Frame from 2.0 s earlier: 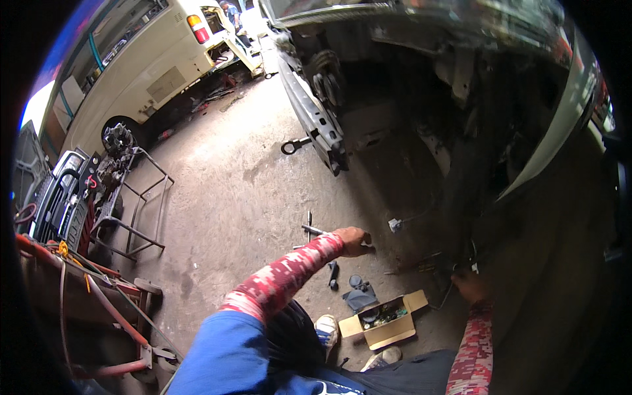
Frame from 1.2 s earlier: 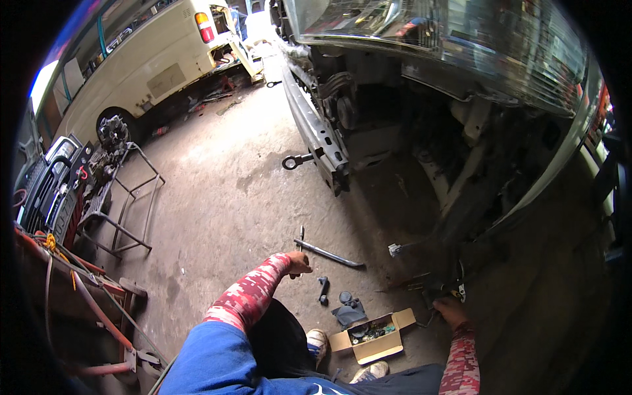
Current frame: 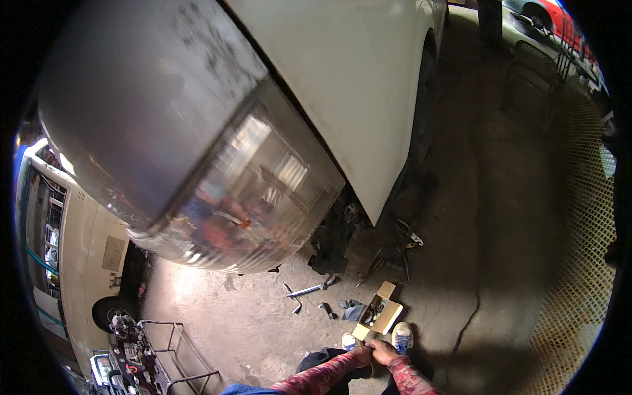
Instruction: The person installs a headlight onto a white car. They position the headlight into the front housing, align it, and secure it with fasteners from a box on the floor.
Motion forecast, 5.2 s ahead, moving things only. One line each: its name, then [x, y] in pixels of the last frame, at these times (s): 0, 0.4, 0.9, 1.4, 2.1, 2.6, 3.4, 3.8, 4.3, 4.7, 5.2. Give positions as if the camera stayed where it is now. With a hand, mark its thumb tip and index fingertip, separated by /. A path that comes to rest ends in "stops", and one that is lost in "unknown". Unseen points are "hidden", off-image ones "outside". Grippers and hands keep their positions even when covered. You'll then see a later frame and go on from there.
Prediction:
clear headlight assembly: [252, 193] [252, 193] [252, 193] [229, 231] [244, 233] [277, 248] [277, 248] [277, 248] [285, 265] [290, 259] [288, 257]
small dark-handled screwdriver: [365, 348] [306, 358] [255, 329] [185, 270] [228, 288] [251, 314] [292, 353] hidden hidden hidden hidden
left hand: [373, 360]/[372, 353] [320, 361]/[313, 361] [257, 319]/[264, 324] [174, 232]/[192, 255] [225, 269]/[241, 280] [223, 362]/[221, 361] [295, 347]/[297, 356] [202, 351]/[234, 356] [165, 273]/[200, 267] [165, 257]/[205, 245] [174, 258]/[197, 247]
right hand: [371, 348]/[367, 342] [432, 360]/[435, 354] [288, 334]/[327, 293] [183, 232]/[260, 216] [237, 288]/[295, 258] outside [486, 263]/[487, 252] [328, 225]/[344, 230] [316, 174]/[312, 202] [307, 167]/[327, 207] [308, 172]/[309, 204]

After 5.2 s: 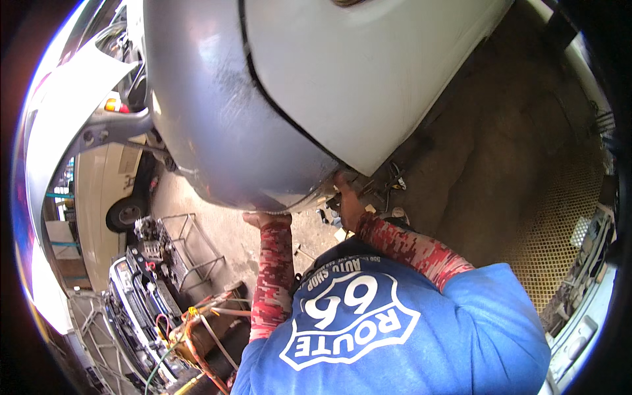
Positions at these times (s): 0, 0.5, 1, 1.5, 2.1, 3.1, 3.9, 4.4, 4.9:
clear headlight assembly: [314, 197] [312, 196] [315, 196] [308, 196] [282, 171] [308, 143] [307, 152] [317, 154] [313, 161]
left hand: [245, 200]/[256, 187] [236, 225]/[253, 218] [249, 201]/[258, 186] [270, 215]/[290, 206] [273, 302]/[285, 303] [264, 308]/[271, 306] [211, 256]/[224, 250] [185, 179]/[192, 175] [199, 161]/[206, 159]
right hand: [340, 172]/[334, 172] [340, 173]/[338, 177] [342, 175]/[336, 182] [335, 183]/[335, 182] [327, 174]/[340, 164] [335, 180]/[355, 168] [328, 186]/[351, 176] [352, 192]/[358, 174] [341, 184]/[343, 166]

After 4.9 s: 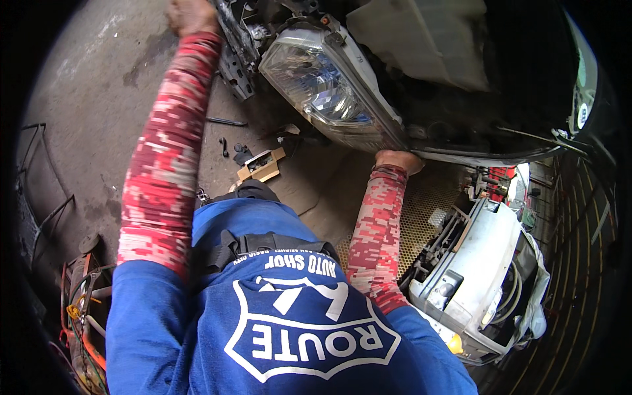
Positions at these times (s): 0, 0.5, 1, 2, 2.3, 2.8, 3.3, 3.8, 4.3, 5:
clear headlight assembly: [331, 91] [333, 90] [313, 91] [379, 128] [376, 124] [344, 111] [379, 126] [368, 126] [353, 122] [367, 127]
small dark-handled screwdriver: hidden hidden hidden [305, 118] [293, 118] [308, 115] [324, 113] [343, 132] [326, 140] [345, 150]
left hand: outside/[202, 0] [271, 17]/[249, 23] [266, 120]/[258, 118] [329, 105]/[295, 112] [317, 98]/[287, 104] [331, 107]/[307, 79] [347, 106]/[309, 113] [360, 108]/[337, 122] [329, 111]/[324, 121] [346, 124]/[341, 130]
right hand: [424, 146]/[414, 129] [422, 146]/[415, 131] [403, 144]/[405, 138] [410, 155]/[404, 151] [409, 153]/[403, 148] unknown

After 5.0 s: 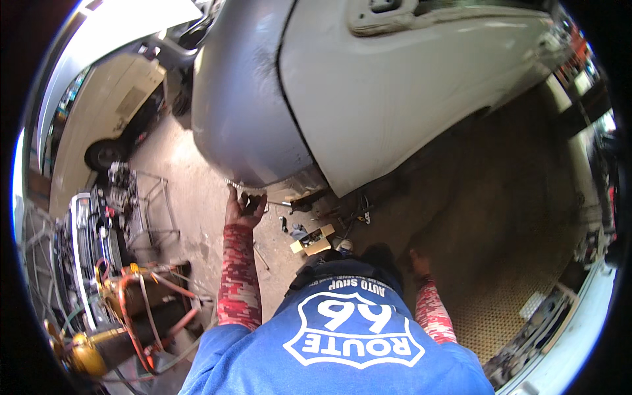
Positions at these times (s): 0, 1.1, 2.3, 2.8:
clear headlight assembly: [284, 186] [260, 177] [260, 177] hidden
small dark-handled screwdriver: [251, 203] [286, 345] hidden hidden
left hand: [229, 182]/[247, 189] [271, 345]/[277, 338] [342, 385]/[344, 383] outside
right hand: [409, 257]/[410, 252] [382, 220]/[380, 218] [283, 319]/[288, 313] [196, 371]/[195, 368]

